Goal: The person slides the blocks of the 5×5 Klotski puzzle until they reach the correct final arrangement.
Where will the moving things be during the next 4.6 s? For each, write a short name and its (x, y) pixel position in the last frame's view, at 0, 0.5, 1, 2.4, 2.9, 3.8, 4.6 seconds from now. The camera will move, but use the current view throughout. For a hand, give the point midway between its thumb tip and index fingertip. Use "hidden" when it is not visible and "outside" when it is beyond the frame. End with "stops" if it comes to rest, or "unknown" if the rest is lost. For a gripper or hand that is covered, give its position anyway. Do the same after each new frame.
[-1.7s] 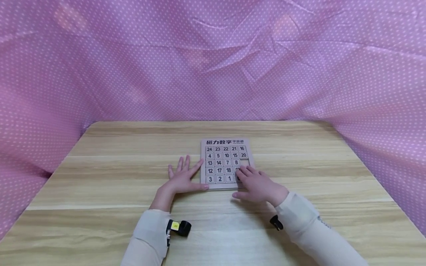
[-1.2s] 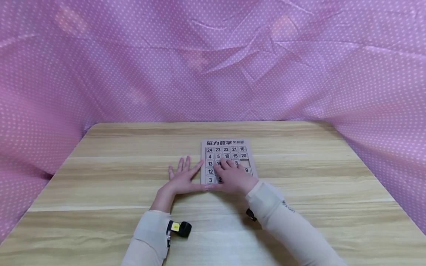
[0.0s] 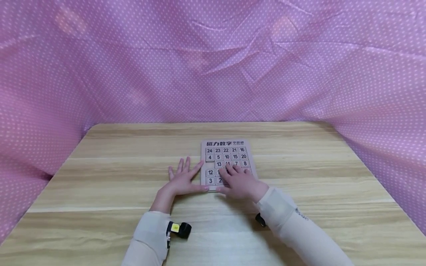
number 2 tile: (220, 180) hidden hidden (213, 179) (210, 177) stops
number 3 tile: (210, 181) (210, 177) (210, 173) stops
number 11 tile: hidden (249, 179) (249, 179) (241, 179) stops

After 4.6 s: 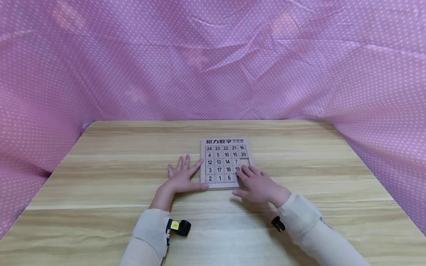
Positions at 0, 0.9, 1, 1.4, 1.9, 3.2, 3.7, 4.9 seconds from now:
number 9 tile: hidden hidden hidden hidden hidden hidden (248, 177) (231, 173)

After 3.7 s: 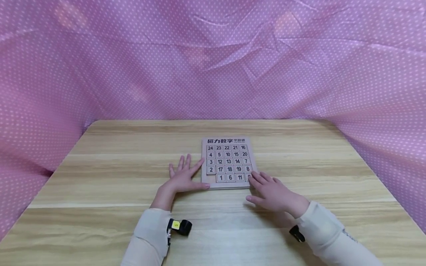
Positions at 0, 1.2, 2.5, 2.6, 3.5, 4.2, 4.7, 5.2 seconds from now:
number 9 tile: (250, 177) (233, 173) hidden hidden hidden hidden (236, 175) (236, 175)
right hand: (244, 186) (226, 178) unknown

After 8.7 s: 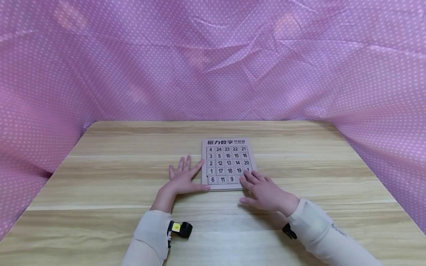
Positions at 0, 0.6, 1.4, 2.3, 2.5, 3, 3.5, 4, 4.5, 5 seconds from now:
right hand: (237, 188) (235, 183) (233, 156) unknown

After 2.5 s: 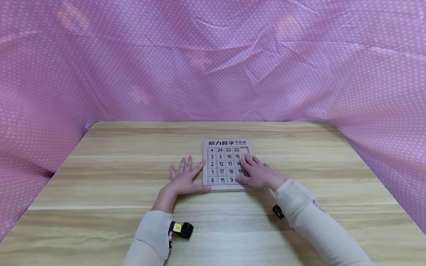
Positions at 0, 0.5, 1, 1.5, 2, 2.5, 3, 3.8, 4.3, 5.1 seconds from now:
right hand: (234, 167) (217, 159) (211, 155) unknown

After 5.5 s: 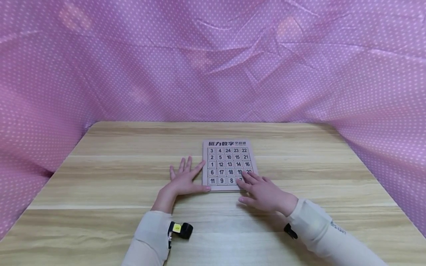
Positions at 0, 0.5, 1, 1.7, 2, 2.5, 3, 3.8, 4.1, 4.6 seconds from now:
number 3 tile: (212, 151) (212, 151) (212, 151) (212, 151) (212, 151) (212, 151) (213, 151) (219, 151) stops
number 23 tile: (236, 151) (236, 151) (236, 151) (236, 151) (236, 151) (236, 151) (236, 151) (243, 151) stops

